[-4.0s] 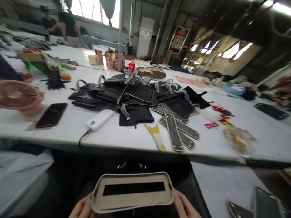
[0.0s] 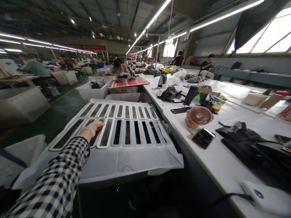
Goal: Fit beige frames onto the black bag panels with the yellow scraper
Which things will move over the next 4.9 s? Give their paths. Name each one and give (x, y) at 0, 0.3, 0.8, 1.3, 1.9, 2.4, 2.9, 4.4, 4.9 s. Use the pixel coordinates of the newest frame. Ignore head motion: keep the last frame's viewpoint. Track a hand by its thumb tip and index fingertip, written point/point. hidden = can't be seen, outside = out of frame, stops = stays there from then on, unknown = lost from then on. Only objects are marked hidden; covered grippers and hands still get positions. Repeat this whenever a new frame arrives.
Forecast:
beige-framed black base panel: hidden (106, 130) (103, 116) (161, 160) hidden hidden hidden hidden hidden

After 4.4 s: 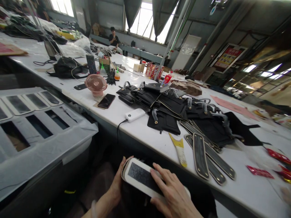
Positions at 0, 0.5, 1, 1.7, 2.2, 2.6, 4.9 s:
black handbag with beige-rimmed base: (136, 200) (134, 196) (134, 193) (138, 195) (131, 189) (128, 188) (151, 162)
beige-framed black base panel: (152, 182) (153, 181) (153, 181) (154, 182) (154, 179) (153, 180) (143, 171)
right hand: (155, 197)/(150, 170) (149, 186)/(147, 169) (148, 186)/(142, 170) (152, 183)/(142, 172) (132, 177)/(129, 168) (130, 178)/(127, 170) unknown

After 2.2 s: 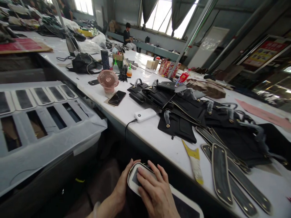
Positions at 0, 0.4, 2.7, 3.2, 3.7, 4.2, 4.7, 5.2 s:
black handbag with beige-rimmed base: (136, 206) (134, 206) (152, 178) (159, 180) (167, 183) (166, 213) (161, 202) (160, 200)
beige-framed black base panel: (163, 195) (162, 195) (150, 182) (159, 187) (168, 192) (167, 197) (161, 196) (160, 195)
left hand: (134, 161)/(140, 161) (133, 160)/(140, 160) (136, 168)/(140, 166) unknown

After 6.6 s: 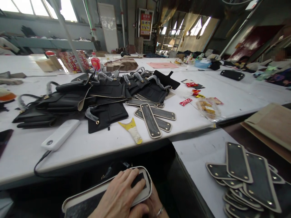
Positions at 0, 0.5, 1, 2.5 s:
black handbag with beige-rimmed base: (111, 202) (110, 203) (109, 206) (107, 205)
left hand: (144, 208)/(147, 183) (143, 214)/(147, 184) (144, 214)/(147, 184) outside/(148, 185)

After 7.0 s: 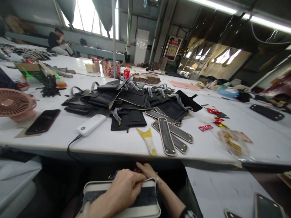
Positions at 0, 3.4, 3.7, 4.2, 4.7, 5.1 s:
black handbag with beige-rimmed base: (122, 197) (109, 194) (102, 195) (103, 198) (104, 198) (111, 198)
beige-framed black base panel: (121, 199) (103, 200) (102, 205) (103, 207) (105, 206) (112, 206)
left hand: (140, 182)/(144, 189) (112, 161)/(114, 165) (92, 190)/(97, 179) (90, 193)/(94, 188) (91, 182)/(94, 183) (96, 186)/(103, 182)
right hand: (135, 161)/(134, 166) (102, 179)/(99, 181) (100, 183)/(98, 184) (93, 182)/(92, 194) (90, 185)/(88, 193) (105, 187)/(101, 182)

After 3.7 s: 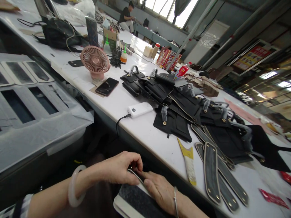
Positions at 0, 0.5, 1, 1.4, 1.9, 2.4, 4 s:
black handbag with beige-rimmed base: (143, 194) (145, 198) (145, 199) (150, 203) (156, 197) (157, 199) (151, 210)
beige-framed black base panel: (143, 206) (144, 209) (145, 209) (150, 214) (154, 212) (155, 216) (150, 206)
left hand: (137, 182)/(140, 172) (133, 181)/(137, 179) (136, 171)/(136, 173) (140, 179)/(145, 179) (140, 181)/(157, 192) (143, 181)/(154, 190) outside
right hand: (144, 180)/(135, 173) (141, 176)/(131, 180) (139, 178)/(128, 177) (148, 188)/(139, 174) (175, 202)/(161, 187) (175, 209)/(162, 189) outside

